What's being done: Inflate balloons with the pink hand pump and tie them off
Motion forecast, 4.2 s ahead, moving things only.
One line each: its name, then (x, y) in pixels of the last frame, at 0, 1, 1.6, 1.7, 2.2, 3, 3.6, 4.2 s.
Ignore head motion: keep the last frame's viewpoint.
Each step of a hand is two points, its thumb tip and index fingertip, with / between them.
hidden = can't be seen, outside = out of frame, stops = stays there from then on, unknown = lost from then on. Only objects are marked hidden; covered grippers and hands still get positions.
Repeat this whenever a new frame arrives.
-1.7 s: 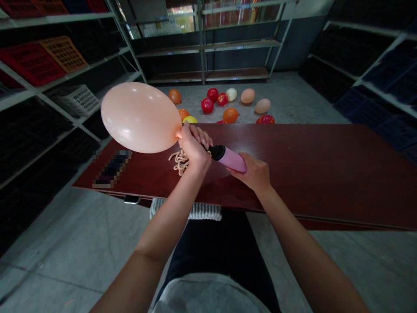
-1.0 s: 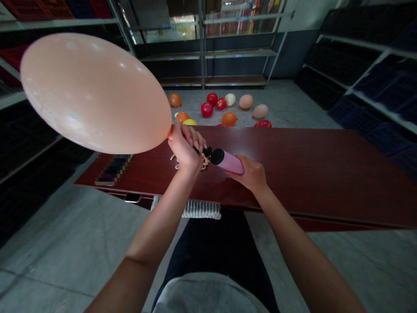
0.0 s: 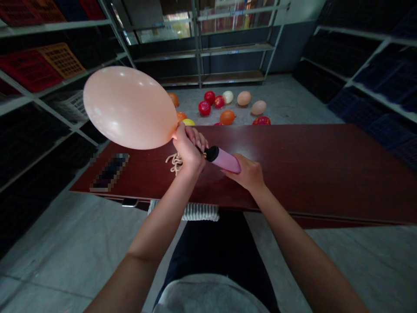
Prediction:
peach printed balloon: (130, 108) (139, 113) (120, 130) (111, 131) (108, 131) (115, 143) (83, 151) (90, 138)
pink hand pump: (220, 158) (224, 157) (216, 162) (214, 162) (216, 160) (214, 163) (220, 176) (200, 173)
left hand: (182, 119)/(191, 142) (183, 118)/(198, 143) (167, 126)/(174, 145) (157, 126)/(164, 145) (158, 125)/(165, 142) (163, 137)/(165, 150) (138, 136)/(145, 156) (149, 141)/(151, 161)
right hand: (222, 170)/(231, 157) (224, 168)/(234, 157) (223, 170)/(229, 160) (223, 171)/(229, 161) (225, 169)/(233, 160) (232, 171)/(235, 162) (239, 182)/(242, 169) (220, 182)/(224, 168)

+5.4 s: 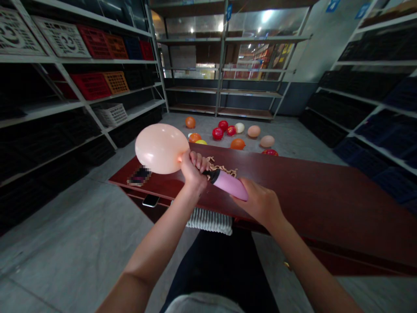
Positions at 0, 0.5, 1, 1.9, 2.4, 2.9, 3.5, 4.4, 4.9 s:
peach printed balloon: (162, 149) (146, 153) (156, 158) (150, 150) (146, 151) (159, 153) (143, 151) (155, 153) (148, 153)
pink hand pump: (223, 181) (240, 189) (237, 188) (240, 188) (231, 184) (224, 183) (242, 189) (232, 185) (245, 187)
left hand: (192, 150)/(193, 165) (181, 148)/(179, 161) (194, 152)/(196, 167) (185, 150)/(183, 162) (190, 150)/(192, 165) (192, 152)/(193, 166) (178, 149)/(178, 162) (192, 154)/(194, 168) (180, 152)/(181, 164)
right hand: (234, 193)/(238, 182) (256, 201)/(260, 190) (249, 200)/(253, 189) (254, 201)/(259, 188) (240, 195)/(245, 185) (234, 195)/(240, 182) (257, 201)/(261, 189) (244, 197)/(247, 185) (262, 199)/(264, 188)

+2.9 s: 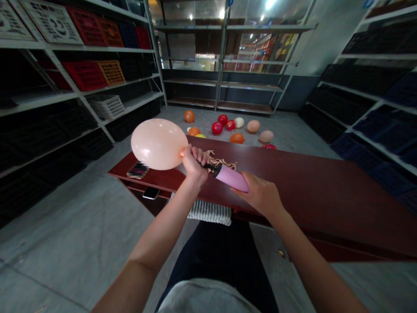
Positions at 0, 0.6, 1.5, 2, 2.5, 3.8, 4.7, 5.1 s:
peach printed balloon: (160, 144) (143, 142) (155, 145) (148, 144) (132, 140) (139, 134) (142, 144) (165, 134)
pink hand pump: (225, 175) (242, 180) (232, 177) (245, 179) (228, 177) (233, 178) (249, 180) (247, 173)
left hand: (193, 144)/(194, 158) (179, 141)/(179, 154) (193, 146)/(195, 160) (181, 143)/(182, 156) (192, 145)/(198, 162) (193, 140)/(197, 157) (186, 136)/(188, 151) (200, 140)/(203, 154)
right hand: (234, 187)/(240, 175) (256, 193)/(261, 181) (244, 189)/(247, 177) (261, 191)/(264, 180) (237, 188)/(242, 177) (240, 191)/(245, 181) (263, 192)/(267, 182) (258, 182)/(262, 175)

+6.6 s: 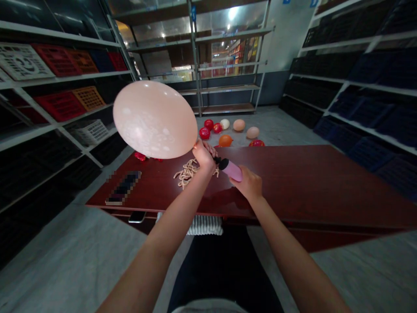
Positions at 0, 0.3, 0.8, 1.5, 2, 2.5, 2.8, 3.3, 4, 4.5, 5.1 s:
peach printed balloon: (156, 120) (160, 137) (108, 119) (200, 90) (133, 146) (123, 138) (176, 115) (146, 147) (116, 134) (165, 125) (112, 135)
pink hand pump: (228, 168) (222, 170) (219, 170) (231, 167) (217, 174) (224, 170) (232, 168) (221, 172) (222, 168) (225, 169) (215, 174)
left hand: (201, 137)/(204, 149) (194, 145)/(194, 152) (163, 126)/(163, 137) (214, 137)/(217, 148) (176, 147)/(174, 155) (173, 131)/(177, 142) (207, 138)/(210, 150) (188, 148)/(188, 155) (171, 130)/(176, 141) (202, 144)/(204, 154) (159, 141)/(160, 151)
right hand: (232, 176)/(237, 169) (227, 177)/(233, 173) (226, 179)/(232, 173) (231, 174)/(238, 167) (227, 181)/(229, 173) (231, 177)/(235, 171) (233, 175)/(238, 168) (227, 180)/(232, 172) (229, 178)/(235, 170) (230, 177)/(235, 169) (225, 183)/(228, 173)

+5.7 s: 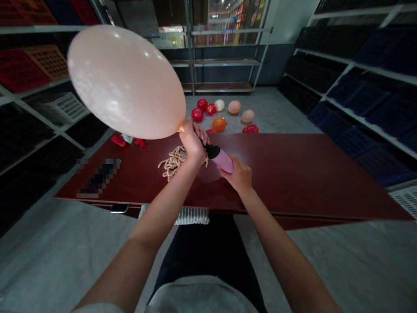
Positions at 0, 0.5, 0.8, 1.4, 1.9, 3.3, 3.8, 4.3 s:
peach printed balloon: (127, 83) (113, 136) (82, 97) (116, 95) (122, 130) (130, 126) (42, 142) outside
pink hand pump: (220, 157) (207, 163) (202, 163) (219, 158) (209, 164) (210, 163) (197, 179) (181, 188)
left hand: (189, 118)/(194, 134) (174, 133)/(173, 144) (145, 114)/(146, 127) (186, 110)/(192, 128) (178, 133)/(181, 145) (182, 132)/(186, 145) (128, 139)/(126, 154) (125, 147)/(135, 171)
right hand: (220, 166)/(227, 157) (214, 172)/(220, 162) (214, 172)/(219, 161) (220, 166)/(228, 157) (214, 172)/(220, 162) (216, 171)/(223, 160) (214, 184)/(219, 168) (200, 190)/(205, 169)

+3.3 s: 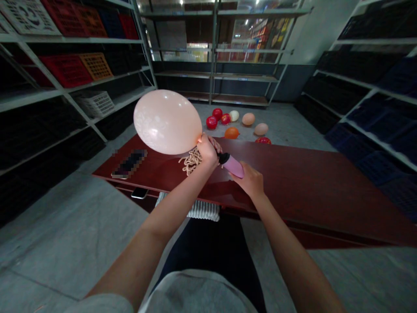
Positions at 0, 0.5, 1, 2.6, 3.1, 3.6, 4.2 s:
peach printed balloon: (167, 122) (110, 125) (88, 139) (212, 124) (240, 127) (234, 128) (246, 124)
pink hand pump: (229, 163) (219, 174) (210, 176) (253, 170) stops
left hand: (208, 133)/(210, 144) (165, 132)/(164, 144) (169, 136)/(176, 156) (210, 151)/(213, 158) (229, 160)/(227, 164) (229, 159)/(220, 161) (221, 159)/(222, 157)
right hand: (231, 172)/(239, 163) (230, 182)/(236, 169) (220, 183)/(225, 166) (232, 174)/(225, 160) (235, 163)/(224, 153) (231, 159)/(225, 159) (234, 148)/(231, 150)

